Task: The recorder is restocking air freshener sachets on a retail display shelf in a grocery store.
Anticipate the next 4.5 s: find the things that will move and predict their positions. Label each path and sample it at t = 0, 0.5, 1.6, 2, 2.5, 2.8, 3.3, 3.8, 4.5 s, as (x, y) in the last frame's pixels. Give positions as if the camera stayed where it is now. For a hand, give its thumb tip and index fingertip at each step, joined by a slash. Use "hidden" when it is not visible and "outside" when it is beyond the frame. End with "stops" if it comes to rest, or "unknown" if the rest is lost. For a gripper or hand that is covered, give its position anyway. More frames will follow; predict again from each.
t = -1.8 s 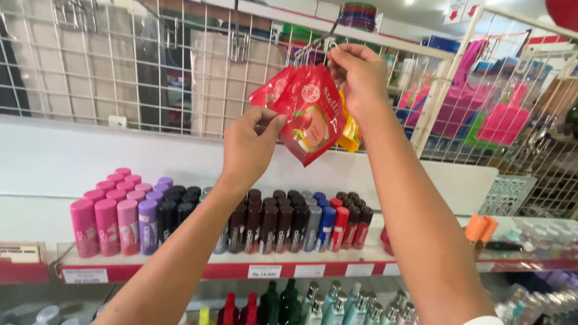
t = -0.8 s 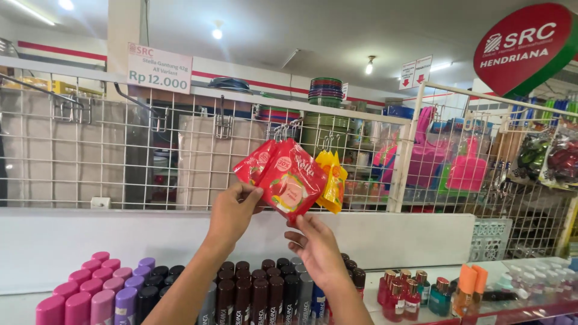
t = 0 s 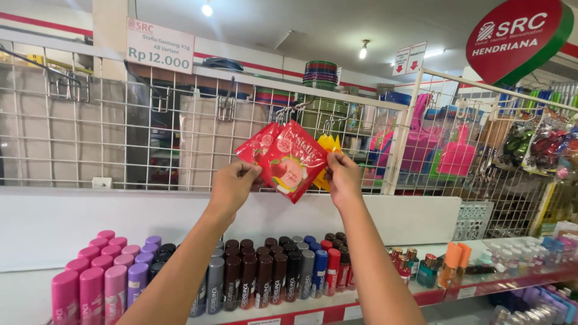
right hand: (330, 154)/(329, 155) (302, 197)/(302, 195) outside unknown

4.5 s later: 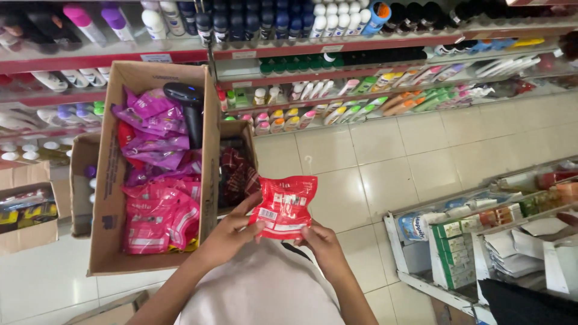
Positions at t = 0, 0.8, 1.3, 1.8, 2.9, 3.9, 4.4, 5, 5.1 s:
red Stella air freshener sachet: (284, 208) (304, 201) (225, 168) (231, 135) hidden (350, 81) (319, 100) hidden hidden
red plaid cloth: (238, 173) (238, 173) (244, 165) (262, 158) (327, 86) (358, 116) (340, 134) (312, 158) (301, 161)
left hand: (261, 221)/(266, 231) (278, 189)/(293, 194) (219, 183)/(208, 173) (223, 145)/(215, 138) (299, 104)/(313, 92) (341, 141)/(338, 121) (314, 142)/(310, 124) (289, 152)/(287, 142) (286, 155)/(280, 146)
right hand: (307, 224)/(298, 233) (318, 166)/(311, 170) (252, 181)/(261, 175) (274, 165)/(271, 164) (338, 167)/(335, 137) (368, 148)/(343, 134) (339, 119)/(323, 108) (311, 157)/(277, 133) (282, 152)/(268, 142)

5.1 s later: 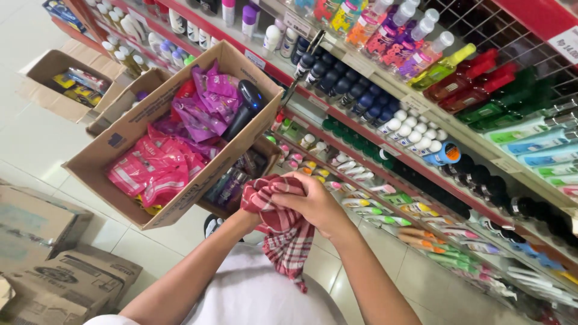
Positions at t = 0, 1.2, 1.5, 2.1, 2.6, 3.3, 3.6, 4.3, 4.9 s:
red Stella air freshener sachet: hidden hidden (249, 155) (224, 200) (220, 177) (290, 209) (313, 221) (359, 198) (352, 191)
red plaid cloth: (281, 219) (189, 179) (176, 159) (198, 156) (295, 190) (373, 197) (414, 253) (413, 228) (364, 203)
left hand: (283, 204)/(285, 193) (220, 161)/(230, 141) (226, 166)/(235, 151) (222, 169)/(233, 163) (213, 155)/(225, 158) (275, 188)/(289, 188) (297, 203)/(308, 201) (356, 199)/(361, 190) (344, 206)/(352, 200)
right hand: (275, 199)/(273, 183) (193, 142)/(214, 143) (177, 214)/(183, 184) (212, 201)/(219, 151) (317, 175)/(320, 175) (390, 202)/(398, 179) (438, 265)/(436, 281) (387, 227)/(375, 226) (357, 236)/(362, 204)

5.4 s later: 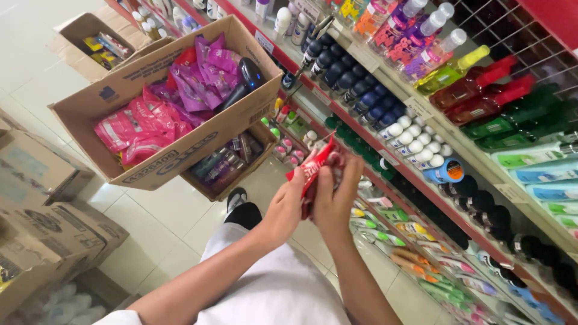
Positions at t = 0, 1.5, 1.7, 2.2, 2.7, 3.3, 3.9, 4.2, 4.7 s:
red Stella air freshener sachet: (312, 167) (300, 132) (319, 94) (336, 84) (327, 118) (348, 167) (353, 253) (383, 259) (379, 270)
red plaid cloth: (326, 173) (340, 57) (336, 73) (354, 70) (385, 77) (407, 152) (431, 274) (431, 309) outside
left hand: (294, 171)/(321, 185) (278, 129)/(288, 133) (281, 99)/(310, 113) (292, 98)/(308, 119) (303, 113)/(309, 139) (325, 165)/(343, 172) (339, 239)/(358, 261) (343, 249)/(364, 273) (346, 259)/(370, 283)
right hand: (313, 178)/(324, 163) (316, 57)/(324, 60) (317, 67)/(329, 71) (340, 71)/(344, 71) (368, 88)/(370, 83) (397, 160)/(401, 155) (413, 265)/(420, 262) (398, 294)/(410, 300) outside/(410, 316)

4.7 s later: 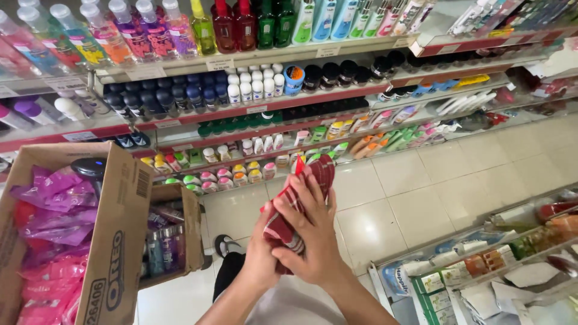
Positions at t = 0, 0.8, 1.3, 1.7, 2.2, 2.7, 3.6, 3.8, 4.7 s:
red Stella air freshener sachet: (286, 191) (278, 196) (270, 202) (262, 205) (242, 199) (259, 195) (266, 201) (264, 201) (259, 201)
red plaid cloth: (303, 199) (309, 202) (289, 206) (305, 207) (305, 210) (307, 216) (305, 237) (304, 233) (278, 226)
left hand: (262, 210)/(293, 204) (252, 204)/(277, 180) (266, 226)/(262, 195) (240, 203)/(268, 198) (210, 199)/(228, 169) (220, 198)/(240, 168) (250, 204)/(256, 190) (248, 202)/(256, 191) (240, 209)/(268, 203)
right hand: (280, 240)/(289, 198) (285, 212)/(297, 182) (277, 225)/(283, 189) (313, 200)/(313, 180) (306, 219)/(306, 196) (309, 224)/(313, 198) (302, 226)/(295, 199) (290, 232)/(293, 199) (270, 261)/(272, 213)

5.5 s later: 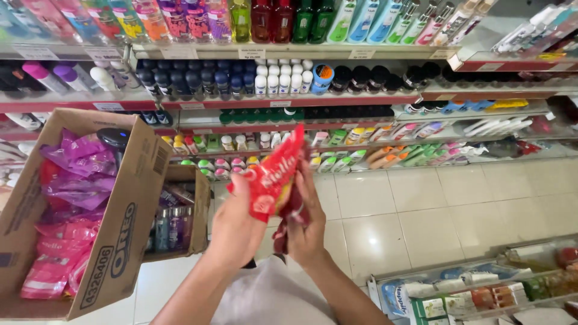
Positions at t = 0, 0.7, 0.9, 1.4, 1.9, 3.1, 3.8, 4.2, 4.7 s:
red Stella air freshener sachet: (272, 177) (247, 167) (250, 175) (247, 183) (255, 182) (187, 202) outside outside (9, 240)
red plaid cloth: (291, 209) (304, 217) (297, 220) (287, 238) (285, 245) (185, 208) (110, 243) (77, 259) outside
left hand: (236, 173)/(278, 163) (197, 159)/(223, 134) (222, 172)/(239, 154) (276, 204)/(258, 177) (283, 202)/(272, 184) (160, 199)/(196, 188) outside outside outside
right hand: (291, 210)/(295, 172) (304, 223)/(317, 197) (287, 225)/(300, 210) (282, 230)/(287, 214) (282, 229)/(285, 215) (219, 236)/(196, 212) (85, 302)/(60, 266) (87, 299)/(62, 266) (48, 268)/(56, 234)

